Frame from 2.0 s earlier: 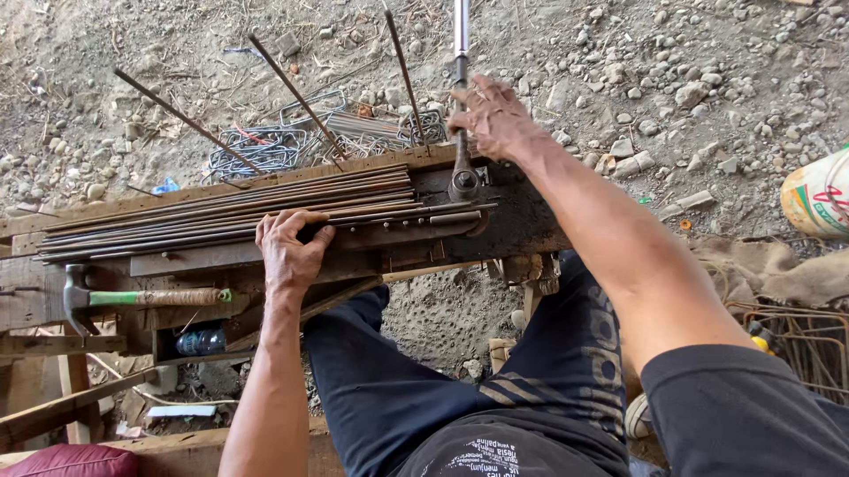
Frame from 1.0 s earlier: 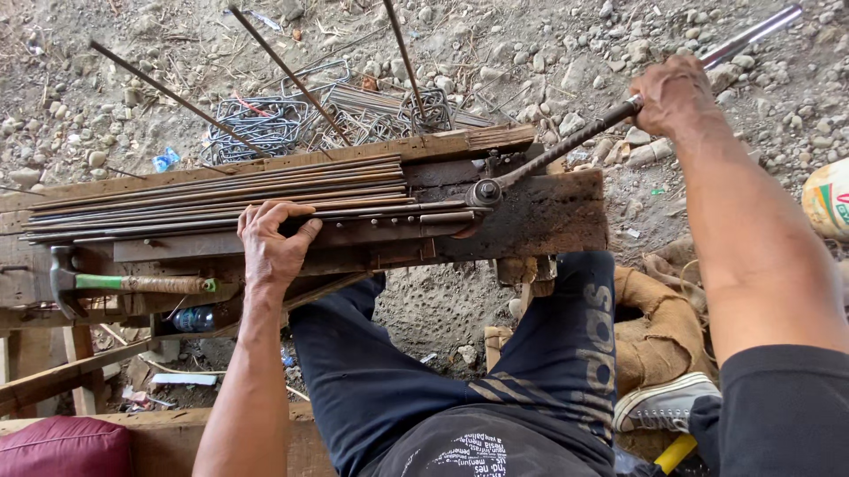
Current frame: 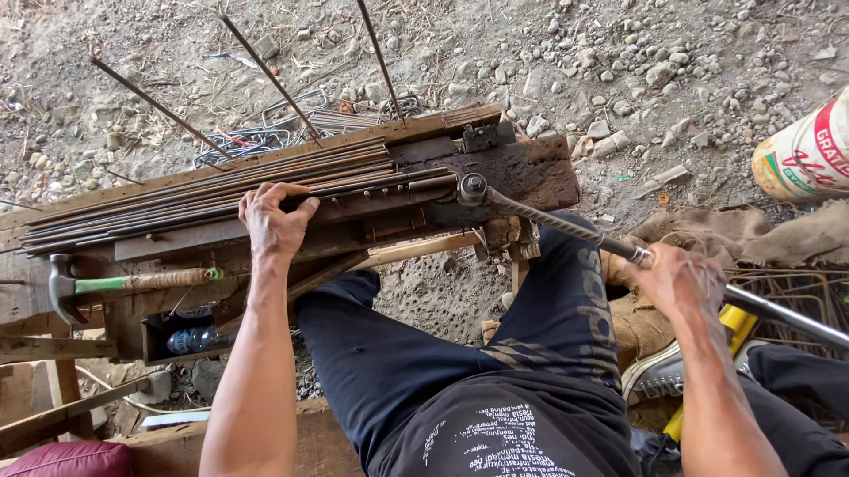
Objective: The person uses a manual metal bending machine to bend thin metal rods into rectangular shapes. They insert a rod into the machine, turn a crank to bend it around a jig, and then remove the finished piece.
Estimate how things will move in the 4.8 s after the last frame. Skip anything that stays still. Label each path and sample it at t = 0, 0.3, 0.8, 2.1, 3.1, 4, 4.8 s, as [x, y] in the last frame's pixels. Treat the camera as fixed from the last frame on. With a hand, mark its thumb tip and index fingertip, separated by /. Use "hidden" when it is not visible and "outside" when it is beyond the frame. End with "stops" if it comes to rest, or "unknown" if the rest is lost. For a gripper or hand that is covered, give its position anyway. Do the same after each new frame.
long steel bender lever with chrome handle: [642, 257] [638, 273] [631, 143] [416, 38] [416, 38] [416, 38] [555, 63]
thin steel rod workpiece: [279, 205] [278, 203] [281, 202] [420, 99] [526, 161] stops
left hand: [315, 202]/[308, 193] [316, 204]/[309, 194] [319, 201]/[310, 193] [442, 139]/[449, 128] [332, 220]/[335, 205] [342, 225]/[335, 200] [339, 222]/[334, 201]
right hand: [619, 265]/[649, 275] [613, 277]/[637, 278] [634, 159]/[618, 115] [493, 200]/[488, 180] [530, 161]/[532, 156] [473, 110]/[443, 105] [569, 76]/[560, 70]

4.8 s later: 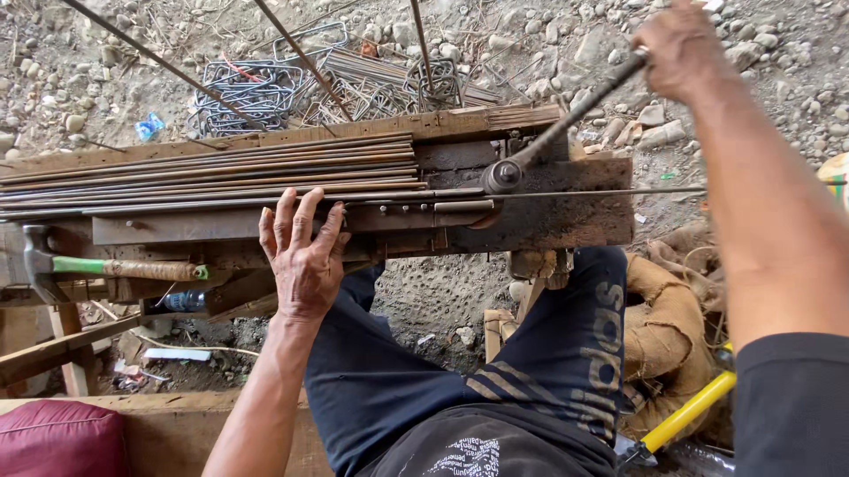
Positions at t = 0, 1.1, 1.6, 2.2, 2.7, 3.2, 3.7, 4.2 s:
long steel bender lever with chrome handle: [639, 60] [717, 187] [718, 245] [696, 325] [705, 280] [707, 296] [711, 275] [749, 288]
thin steel rod workpiece: [577, 193] [533, 240] [520, 305] [480, 345] [499, 351] [501, 358] [535, 465] outside
left hand: [347, 231]/[344, 207] [342, 223]/[340, 195] outside/[596, 465] outside outside outside outside outside
right hand: [650, 74]/[640, 62] [805, 194]/[806, 170] [785, 259]/[749, 250] [665, 313]/[697, 329] [674, 282]/[712, 312] [673, 293]/[706, 317] [682, 283]/[709, 306] [659, 305]/[651, 262]

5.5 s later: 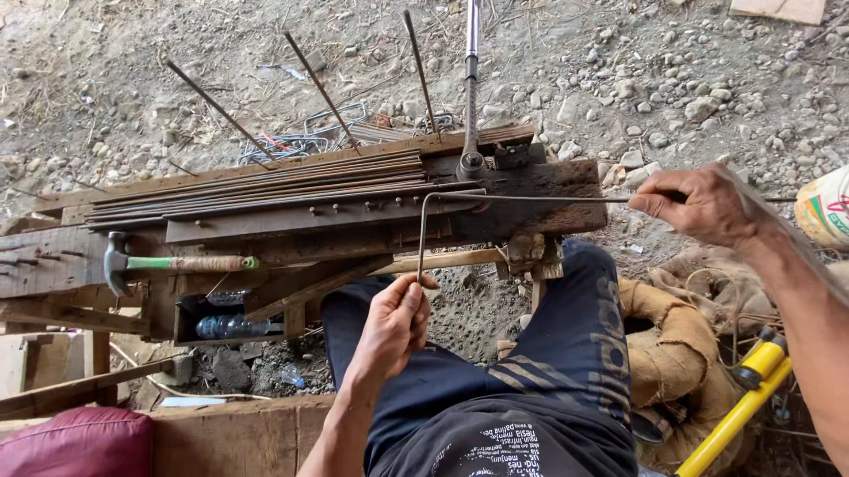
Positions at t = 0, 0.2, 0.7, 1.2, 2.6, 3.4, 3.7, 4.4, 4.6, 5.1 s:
long steel bender lever with chrome handle: [472, 56] [472, 56] [472, 56] [472, 56] [633, 112] [673, 184] [681, 215] [679, 267] [682, 253] [684, 251]
thin steel rod workpiece: [537, 199] [524, 196] [520, 181] [520, 188] [515, 190] [504, 207] [500, 211] [491, 216] stops
left hand: [420, 286]/[435, 287] [432, 277]/[443, 276] [433, 263]/[427, 230] [435, 271]/[428, 236] [438, 273]/[428, 238] [434, 282]/[426, 244] [437, 283]/[427, 246] [437, 290]/[442, 271] [446, 289]/[445, 297] [447, 296]/[449, 296]
right hand: [632, 209]/[633, 212] [613, 204]/[614, 205] [590, 178]/[592, 178] [528, 156]/[533, 162] [630, 115]/[626, 112] [674, 196]/[684, 193] [657, 224]/[695, 235] [655, 274]/[687, 280] [660, 263]/[689, 271] [661, 264]/[689, 270]

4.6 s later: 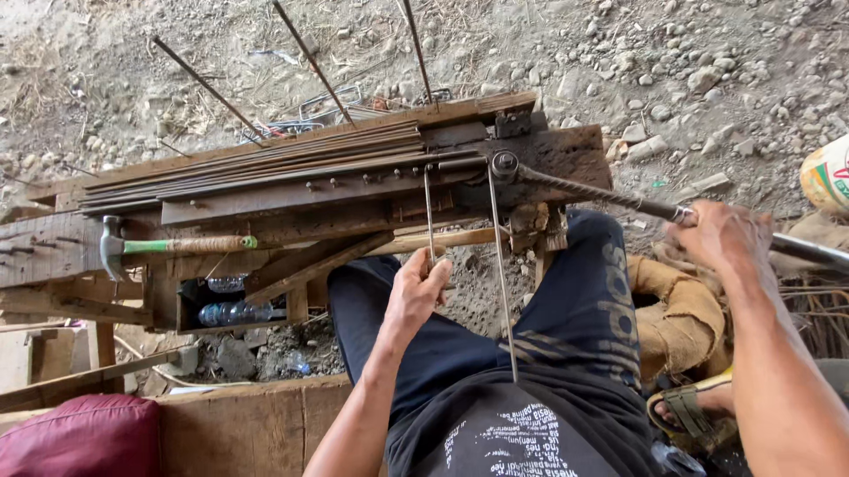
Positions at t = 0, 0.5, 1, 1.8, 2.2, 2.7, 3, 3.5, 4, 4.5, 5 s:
long steel bender lever with chrome handle: [686, 216] [687, 215] [689, 231] [686, 198] [691, 173] [653, 96] [593, 49] [471, 30] [468, 20] stops
thin steel rod workpiece: [492, 188] [494, 185] [493, 181] [492, 172] [495, 164] [467, 125] [465, 123] [468, 116] [415, 191] [435, 190] [443, 183]
left hand: [445, 261]/[444, 269] [446, 267]/[448, 268] [446, 271]/[448, 267] [424, 229]/[436, 210] [426, 193]/[438, 183] [392, 90]/[390, 115] [392, 63]/[394, 90] [396, 110]/[402, 98] [417, 231]/[431, 164] [384, 243]/[342, 188] [423, 221]/[414, 164]
right hand: [663, 228]/[693, 235] [664, 229]/[693, 234] [659, 244]/[691, 241] [654, 215]/[676, 195] [587, 196]/[583, 154] [440, 27]/[467, 48] [442, 37]/[463, 58] outside/[468, 11] [565, 142]/[548, 145] [542, 137]/[528, 140] [533, 141]/[522, 148]

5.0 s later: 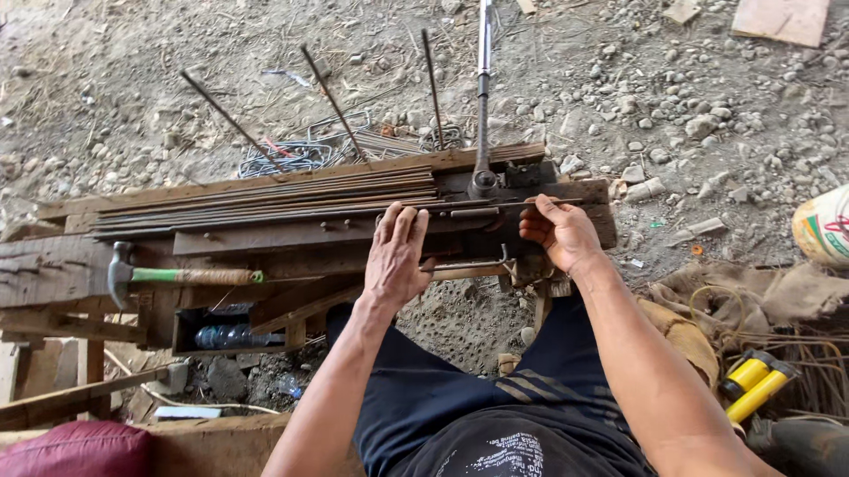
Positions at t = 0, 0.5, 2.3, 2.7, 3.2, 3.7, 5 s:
long steel bender lever with chrome handle: [483, 77] [483, 77] [682, 210] [684, 263] [679, 287] [683, 261] [682, 237]
thin steel rod workpiece: [451, 232] [445, 236] [454, 240] [444, 241] [443, 240] [445, 241] [401, 187]
left hand: [430, 268]/[424, 214] [418, 269]/[422, 217] [410, 265]/[423, 210] [410, 262]/[422, 210] [410, 263]/[422, 210] [413, 263]/[422, 211] [434, 274]/[444, 229]
right hand: [539, 197]/[528, 203] [518, 141]/[504, 131] [681, 222]/[702, 237] [668, 274]/[694, 278] [665, 299]/[694, 305] [673, 273]/[694, 276] [672, 249]/[695, 252]

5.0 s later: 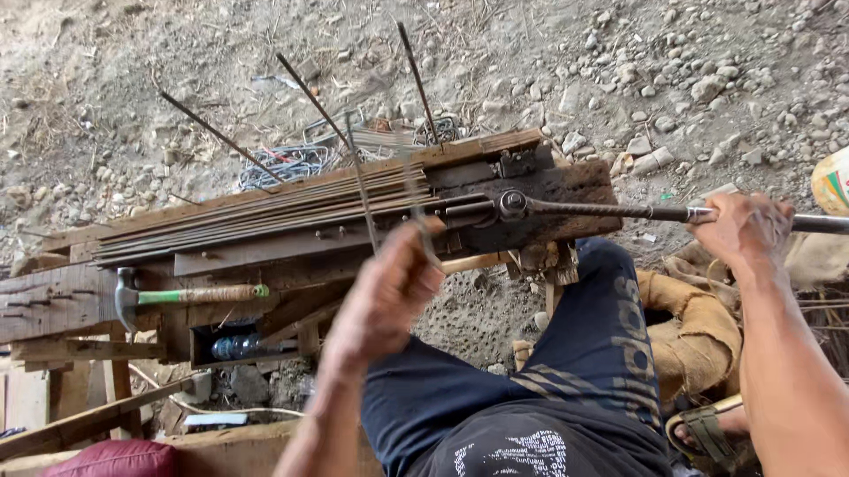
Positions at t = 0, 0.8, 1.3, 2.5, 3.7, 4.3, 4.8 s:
long steel bender lever with chrome handle: [695, 215] [690, 194] [633, 111] [675, 163] [664, 335] [691, 258] [689, 258]
thin steel rod workpiece: [391, 192] [475, 265] [473, 273] [477, 266] [479, 269] [481, 247] [497, 224]
left hand: [432, 279]/[440, 231] [525, 327]/[500, 277] [524, 331]/[503, 284] [518, 324]/[504, 274] [517, 317]/[506, 263] [531, 263]/[532, 227] [532, 225]/[536, 205]
right hand: [684, 228]/[710, 229] [692, 203]/[709, 210] [638, 122]/[652, 117] [676, 164]/[688, 180] [657, 346]/[684, 357] [684, 272]/[717, 280] [688, 272]/[710, 273]

